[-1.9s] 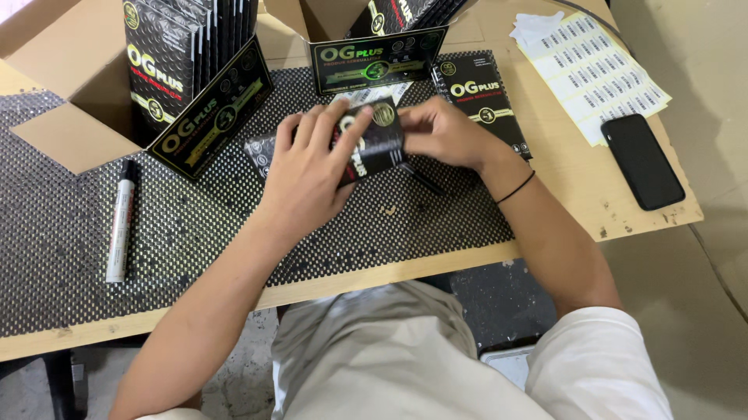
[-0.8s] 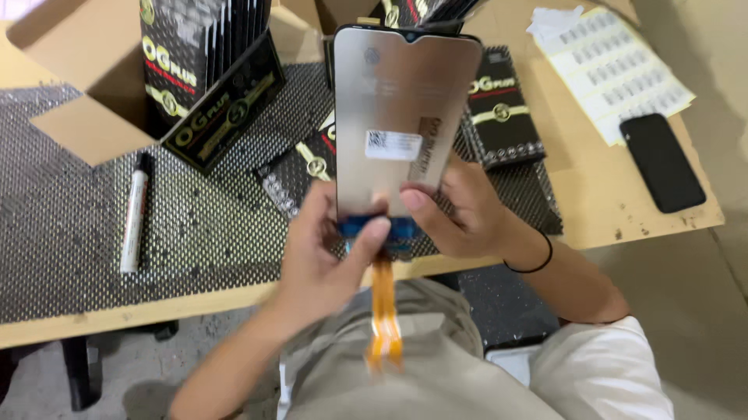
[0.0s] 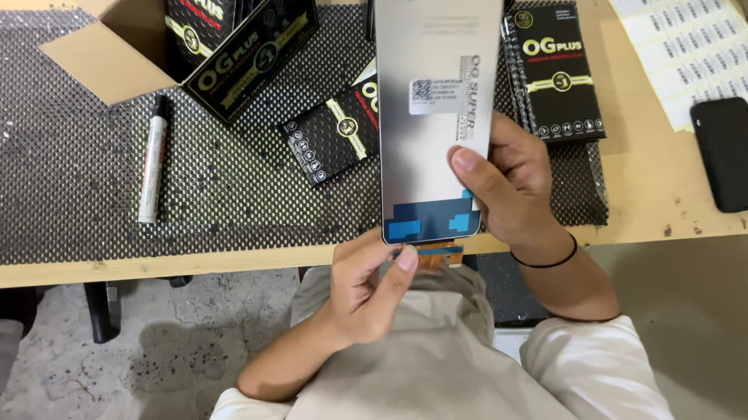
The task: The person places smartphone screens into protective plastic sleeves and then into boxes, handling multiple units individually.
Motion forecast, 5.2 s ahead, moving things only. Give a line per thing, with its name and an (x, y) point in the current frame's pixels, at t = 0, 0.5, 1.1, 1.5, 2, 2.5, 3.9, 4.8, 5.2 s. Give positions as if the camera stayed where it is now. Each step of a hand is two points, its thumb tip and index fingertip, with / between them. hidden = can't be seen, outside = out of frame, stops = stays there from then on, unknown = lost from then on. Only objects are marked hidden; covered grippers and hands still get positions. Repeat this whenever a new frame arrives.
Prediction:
smartphone screen with orange flex cable: (435, 107) (448, 106) (447, 104) (443, 106) (438, 110) (430, 113) (462, 89) (457, 117) (456, 117)
left hand: (407, 255)/(424, 250) (408, 251)/(394, 237) (392, 237)/(395, 229) (394, 231)/(394, 232) (393, 240)/(417, 233) (408, 245)/(411, 231) (401, 305)/(385, 279) (426, 370)/(437, 352) (424, 366)/(440, 351)
right hand: (458, 141)/(442, 122) (469, 147)/(458, 129) (470, 146)/(461, 130) (468, 155)/(462, 150) (461, 156)/(451, 139) (451, 160)/(440, 154) (479, 110)/(470, 91) (489, 109)/(494, 131) (487, 111)/(494, 132)

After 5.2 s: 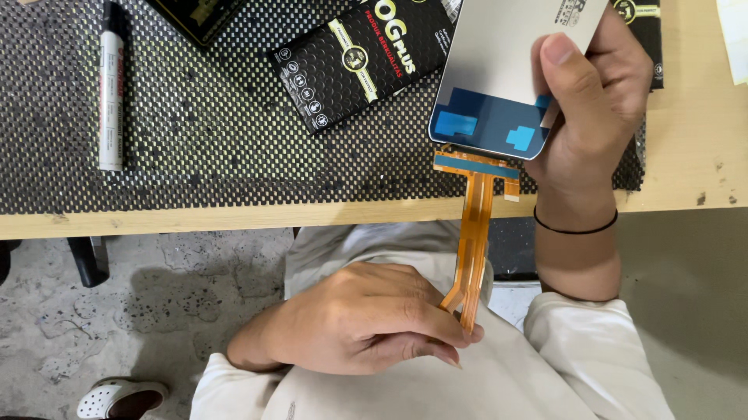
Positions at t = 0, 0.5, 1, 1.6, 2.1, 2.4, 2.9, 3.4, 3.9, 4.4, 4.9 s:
smartphone screen with orange flex cable: (514, 47) (513, 46) (498, 28) (415, 126) (397, 169) (396, 181) (437, 134) (439, 113) (475, 126) (450, 100) (457, 115)
clear printed protective film: hidden hidden hidden hidden hidden hidden hidden (439, 113) (467, 143) (510, 222) (508, 230)
left hand: (449, 360)/(467, 343) (441, 348)/(462, 342) (439, 383)/(436, 333) (420, 321)/(456, 356) (459, 296)/(441, 263) (477, 252)/(440, 213) (397, 231)/(417, 200) (375, 177)/(356, 136) (438, 202)/(415, 164) (426, 210)/(384, 142) (431, 232)/(374, 143)
right hand: (551, 41)/(549, 71) (545, 42)/(535, 72) (515, 56)/(494, 22) (479, 206)/(483, 227) (449, 180)/(402, 178) (441, 160)/(456, 195) (476, 179)/(435, 128) (540, 92)/(544, 73) (513, 135)/(522, 152) (653, 212)/(621, 211) (595, 213)/(611, 169)

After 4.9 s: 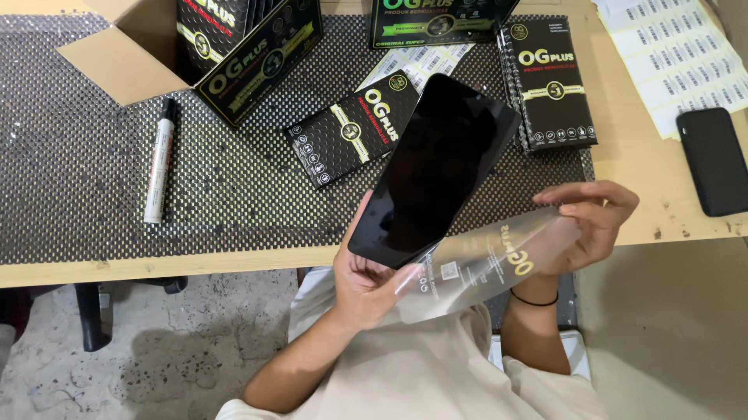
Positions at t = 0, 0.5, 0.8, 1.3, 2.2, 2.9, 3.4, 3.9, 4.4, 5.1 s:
smartphone screen with orange flex cable: (432, 170) (427, 183) (419, 181) (419, 186) (389, 163) (409, 171) (441, 233) (434, 197) (414, 172) (416, 170)
clear printed protective film: (485, 264) (467, 265) (459, 266) (449, 269) (438, 251) (439, 191) (455, 202) (459, 200) (414, 172) (416, 170)
left hand: (419, 266)/(368, 195) (405, 268)/(373, 214) (400, 266)/(364, 207) (394, 273)/(363, 213) (383, 263)/(331, 206) (389, 236)/(365, 171) (381, 208)/(413, 193) (375, 213)/(401, 195) (344, 202)/(371, 177) (341, 208)/(366, 186)
right hand: (552, 244)/(561, 208) (558, 227)/(548, 212) (546, 227)/(541, 214) (529, 225)/(528, 214) (513, 208)/(507, 204) (539, 156)/(528, 167) (534, 155)/(523, 170) (556, 181)/(548, 187) (446, 207)/(443, 199) (439, 184)/(427, 170)

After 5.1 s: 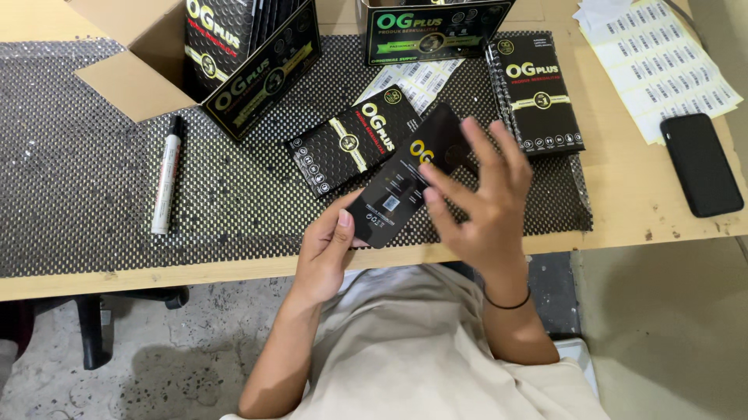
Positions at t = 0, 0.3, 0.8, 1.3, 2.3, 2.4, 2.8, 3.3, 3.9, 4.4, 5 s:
smartphone screen with orange flex cable: (411, 175) (420, 183) (466, 34) (500, 21) hidden hidden hidden hidden hidden hidden hidden
black OG Plus screen box: (353, 140) (353, 140) (353, 140) (383, 113) (384, 86) (407, 45) outside outside stops
black OG Plus screen box: (539, 94) (539, 94) (539, 94) (539, 94) (539, 94) (539, 94) (539, 94) (539, 94) (484, 69) (394, 116) (380, 104)
clear printed protective film: (411, 175) (420, 183) (466, 34) (500, 21) hidden hidden hidden hidden hidden hidden hidden
left hand: (340, 213)/(364, 191) (347, 216)/(375, 199) (388, 78)/(415, 56) (410, 136)/(383, 76) (421, 121)/(371, 33) (408, 96)/(350, 14) (382, 87)/(361, 64) (385, 95)/(366, 78) (439, 140)/(411, 67) (404, 147)/(404, 56) (409, 144)/(395, 41)
right hand: (434, 186)/(421, 173) (488, 154)/(490, 115) outside outside (419, 97)/(423, 51) (456, 57)/(472, 8) outside (531, 23)/outside (518, 53)/(532, 42) (445, 103)/(440, 103) (550, 17)/(539, 24)

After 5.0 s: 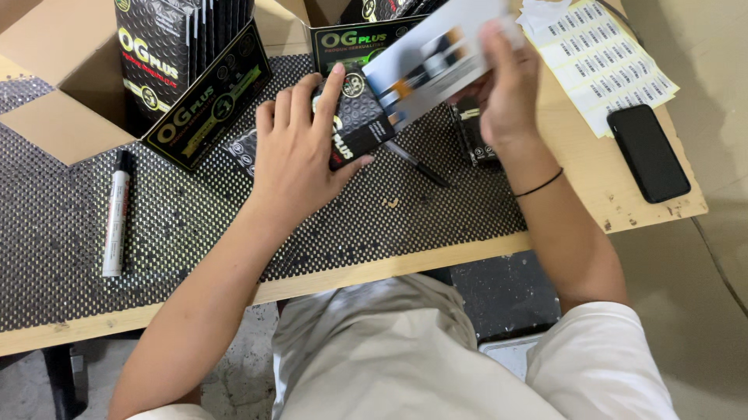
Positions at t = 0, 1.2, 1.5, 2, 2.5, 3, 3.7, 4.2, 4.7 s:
black OG Plus screen box: (327, 128) (299, 158) stops
smartphone screen with orange flex cable: (438, 61) (374, 179) (371, 187) (367, 196) (366, 197) (372, 195) (370, 193) (389, 185) (429, 187)
left hand: (367, 163)/(338, 66) (384, 273)/(370, 255) (386, 270)/(392, 273) (353, 287)/(377, 286) (370, 288)/(387, 280) (362, 287)/(370, 309) (390, 281)/(388, 275) (380, 288)/(386, 288) (382, 294)/(376, 290)
right hand: (489, 31)/(481, 37) (387, 222)/(378, 227) (386, 226)/(385, 233) (389, 232)/(386, 242) (389, 233)/(384, 240) (397, 241)/(396, 245) (391, 242)/(391, 252) (398, 248)/(395, 249) (430, 266)/(427, 267)

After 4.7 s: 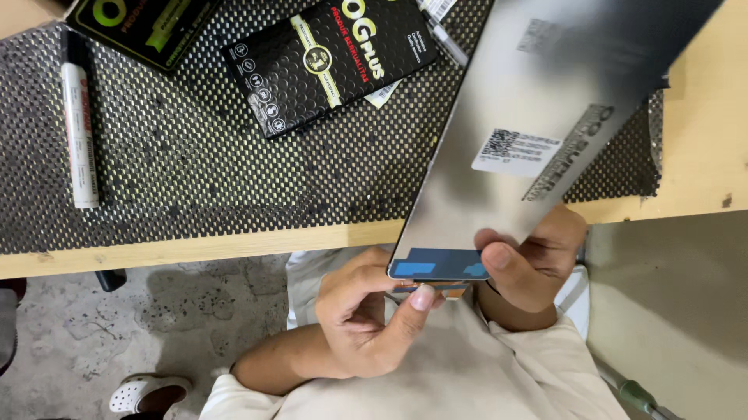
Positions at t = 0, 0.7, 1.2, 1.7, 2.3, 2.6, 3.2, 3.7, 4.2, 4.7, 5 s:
smartphone screen with orange flex cable: (520, 134) (515, 139) (466, 126) (488, 87) (483, 96) (492, 96) (491, 101) stops
left hand: (426, 290)/(418, 282) (413, 284)/(409, 285) (423, 276)/(400, 278) (419, 279)/(426, 259) (423, 384)/(425, 367) (438, 390)/(458, 377) (439, 395)/(462, 384) (448, 415)/(436, 357) (454, 367)/(471, 347) (449, 360)/(467, 358) (442, 360)/(461, 352)
right hand: (494, 249)/(485, 244) (494, 249)/(487, 249) (468, 223)/(470, 234) (495, 157)/(484, 165) (487, 158)/(482, 173) (492, 159)/(483, 170) (492, 164)/(480, 171) (485, 166)/(480, 179) (485, 165)/(485, 189) (486, 166)/(479, 182) (484, 166)/(487, 193)

